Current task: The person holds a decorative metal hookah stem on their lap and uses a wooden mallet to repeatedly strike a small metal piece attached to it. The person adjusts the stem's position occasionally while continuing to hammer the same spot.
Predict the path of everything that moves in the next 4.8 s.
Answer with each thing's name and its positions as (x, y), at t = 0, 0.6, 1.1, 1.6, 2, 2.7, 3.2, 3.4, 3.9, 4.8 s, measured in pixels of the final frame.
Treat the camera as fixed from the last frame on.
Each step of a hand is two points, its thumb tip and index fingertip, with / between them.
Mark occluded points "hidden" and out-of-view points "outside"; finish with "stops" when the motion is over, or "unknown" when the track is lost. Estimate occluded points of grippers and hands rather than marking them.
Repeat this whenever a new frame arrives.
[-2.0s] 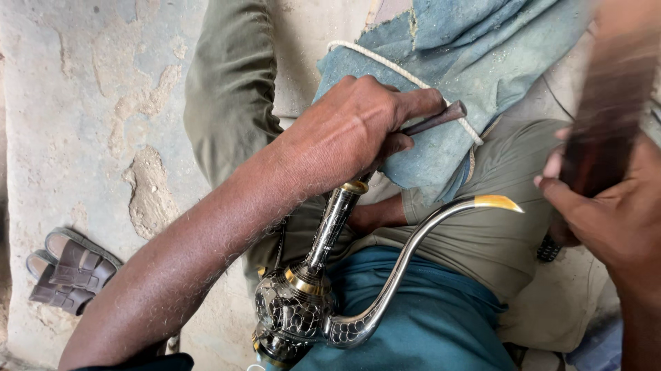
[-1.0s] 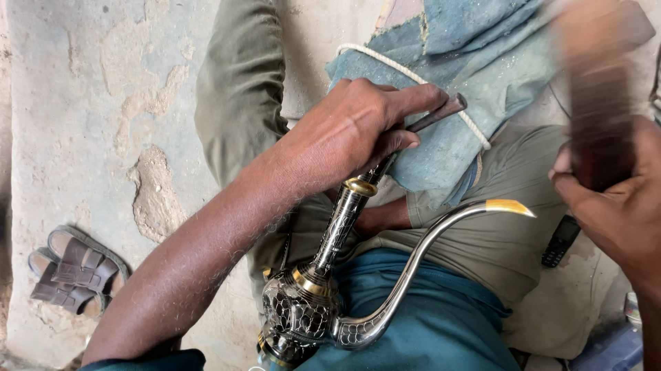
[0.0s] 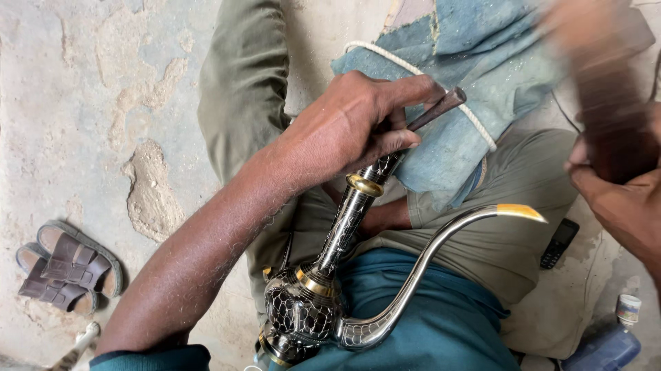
wooden mallet stick: (601, 88) (574, 89) (629, 84) (554, 93) (524, 69) (495, 150) (425, 174) (439, 189) (464, 158) (453, 174)
metal chisel: (436, 110) (429, 107) (425, 108) (415, 108) (423, 101) (369, 216) (368, 220) (369, 218) (364, 215) (364, 214)
engraved metal ewer with curved spout: (318, 276) (318, 278) (318, 278) (320, 278) (325, 275) (333, 276) (331, 280) (332, 279) stops
left hand: (424, 140)/(440, 86) (420, 141)/(433, 88) (415, 140)/(431, 85) (409, 143)/(422, 87) (417, 139)/(431, 80) (365, 245)/(368, 211) (364, 246)/(367, 211) (364, 246)/(369, 210) (360, 243)/(365, 206) (356, 246)/(361, 209)
right hand: (575, 165)/(587, 146) (579, 158)/(588, 127) (581, 153)/(592, 132) (576, 146)/(587, 122) (543, 168)/(555, 148) (494, 211)/(503, 188) (475, 214)/(459, 189) (475, 212)/(465, 185) (493, 210)/(486, 188) (485, 206)/(477, 182)

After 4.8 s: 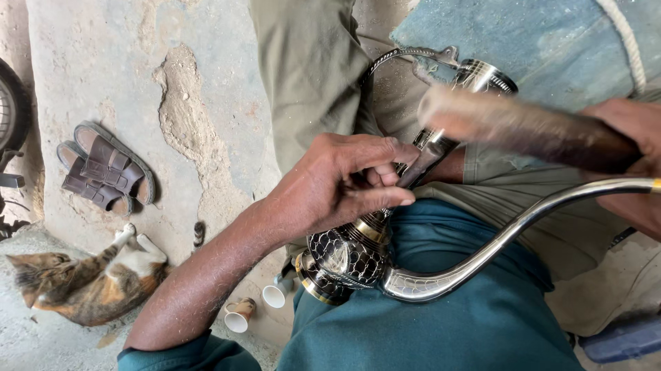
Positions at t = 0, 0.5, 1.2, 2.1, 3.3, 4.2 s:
wooden mallet stick: (529, 129) (532, 113) (550, 133) (582, 113) (660, 207) (588, 160)
metal chisel: (419, 167) (413, 172) (424, 169) (426, 170) (520, 154) (538, 156)
engraved metal ewer with curved spout: (369, 232) (362, 233) (361, 233) (361, 235) (376, 238) (396, 240)
left hand: (403, 204)/(415, 161) (406, 205)/(416, 164) (419, 196)/(435, 153) (417, 202)/(437, 155) (503, 180)/(522, 138) (547, 183)/(532, 143)
right hand: (562, 172)/(559, 142) (572, 168)/(575, 137) (582, 146)/(595, 123) (590, 127)/(607, 112) (591, 213)/(605, 204) (571, 227)/(588, 197)

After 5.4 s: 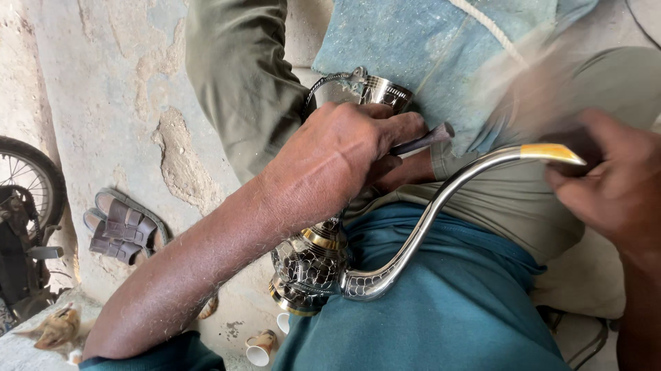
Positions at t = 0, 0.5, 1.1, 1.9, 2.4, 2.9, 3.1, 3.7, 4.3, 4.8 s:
wooden mallet stick: (547, 113) (531, 102) (508, 94) (516, 109) (610, 53) (640, 45) (587, 81) (634, 14) outside (655, 132)
metal chisel: (423, 141) (417, 137) (411, 134) (393, 141) (379, 136) (373, 133) (375, 132) (369, 132) (373, 76) (464, 90)
engraved metal ewer with curved spout: (322, 239) (318, 238) (314, 237) (306, 241) (298, 243) (297, 243) (300, 243) (301, 244) (311, 234) (329, 242)
left hand: (405, 156)/(425, 117) (405, 161)/(413, 127) (401, 159)/(422, 109) (379, 163)/(396, 115) (377, 166)/(387, 111) (369, 169)/(383, 113) (362, 173)/(376, 111) (364, 167)/(378, 121) (372, 124)/(375, 76) (444, 116)/(474, 75)
right hand: (546, 166)/(555, 146) (531, 148)/(545, 138) (528, 145)/(540, 121) (555, 153)/(556, 122) (562, 142)/(577, 119) (588, 132)/(596, 116) (593, 119)/(602, 118) (587, 102)/(590, 80) (577, 110)/(602, 87) (570, 184)/(600, 148)

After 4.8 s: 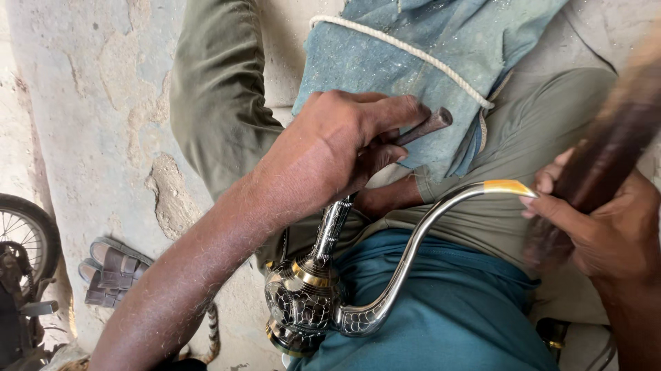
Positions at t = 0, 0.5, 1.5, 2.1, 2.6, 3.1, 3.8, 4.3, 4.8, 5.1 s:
wooden mallet stick: (604, 149) (539, 137) (626, 144) (603, 174) (603, 169) (522, 145) (609, 147) (631, 112) (522, 116) (601, 64)
metal chisel: (421, 129) (430, 131) (423, 125) (434, 123) (436, 134) (434, 132) (433, 126) (430, 122) (411, 127) (400, 131)
left hand: (407, 151)/(427, 116) (411, 170)/(437, 115) (408, 159)/(418, 117) (409, 144)/(435, 106) (427, 180)/(443, 120) (423, 185)/(446, 115) (415, 179)/(437, 110) (419, 187)/(437, 111) (387, 143)/(418, 104) (388, 150)/(411, 108)
right hand: (539, 199)/(560, 166) (533, 202)/(558, 187) (528, 191)/(548, 187) (545, 194)/(569, 178) (521, 202)/(542, 183) (534, 197)/(550, 177) (534, 186)/(544, 170) (550, 170)/(560, 155) (543, 164)/(549, 132) (545, 156)/(559, 129)

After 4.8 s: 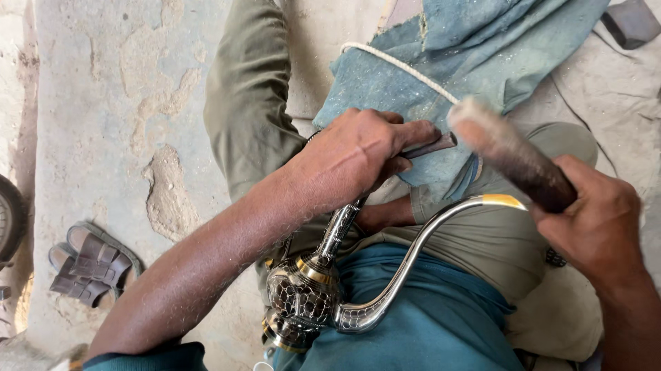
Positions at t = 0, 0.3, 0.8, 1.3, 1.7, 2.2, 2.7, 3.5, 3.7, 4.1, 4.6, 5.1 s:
wooden mallet stick: (513, 155) (578, 121) (577, 129) (531, 127) (533, 132) (610, 83) (626, 148) outside (562, 118) (597, 135) (548, 177) (628, 155)
metal chisel: (429, 147) (420, 149) (422, 144) (416, 143) (413, 138) (406, 137) (405, 135) (406, 135) (400, 133) (274, 147) (344, 116) (397, 132)
left hand: (405, 159)/(438, 129) (407, 164)/(432, 131) (411, 162)/(436, 124) (405, 167)/(422, 125) (401, 166)/(416, 119) (398, 167)/(410, 114) (396, 165)/(408, 117) (399, 155)/(400, 127) (401, 154)/(390, 135) (291, 156)/(274, 142) (358, 156)/(359, 127) (389, 168)/(402, 117)
right hand: (528, 197)/(535, 171) (530, 191)/(542, 169) (545, 186)/(555, 170) (551, 178)/(552, 157) (559, 174)/(563, 156) (568, 162)/(581, 148) (574, 147)/(587, 127) outside (640, 123)/(654, 117) (548, 183)/(565, 173) (517, 196)/(530, 181) (566, 183)/(597, 153)

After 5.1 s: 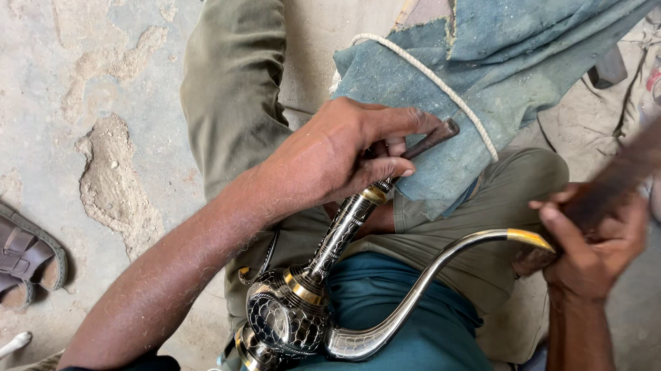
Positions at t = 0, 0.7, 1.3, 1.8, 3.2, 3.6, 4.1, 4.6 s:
wooden mallet stick: (599, 196) (629, 96) (623, 100) (570, 114) (619, 1) outside (577, 25) (577, 63)
metal chisel: (429, 141) (419, 140) (414, 132) (402, 131) (387, 129) (388, 127) (381, 127) (359, 108)
left hand: (412, 178)/(437, 125) (402, 176)/(427, 123) (400, 173)/(419, 121) (395, 170)/(409, 118) (387, 167)/(396, 115) (387, 168)/(392, 115) (386, 165)/(385, 122) (365, 157)/(364, 110)
right hand: (542, 211)/(573, 189) (589, 192)/(596, 186) (601, 187)/(602, 178) outside outside outside outside (579, 163)/(579, 158)

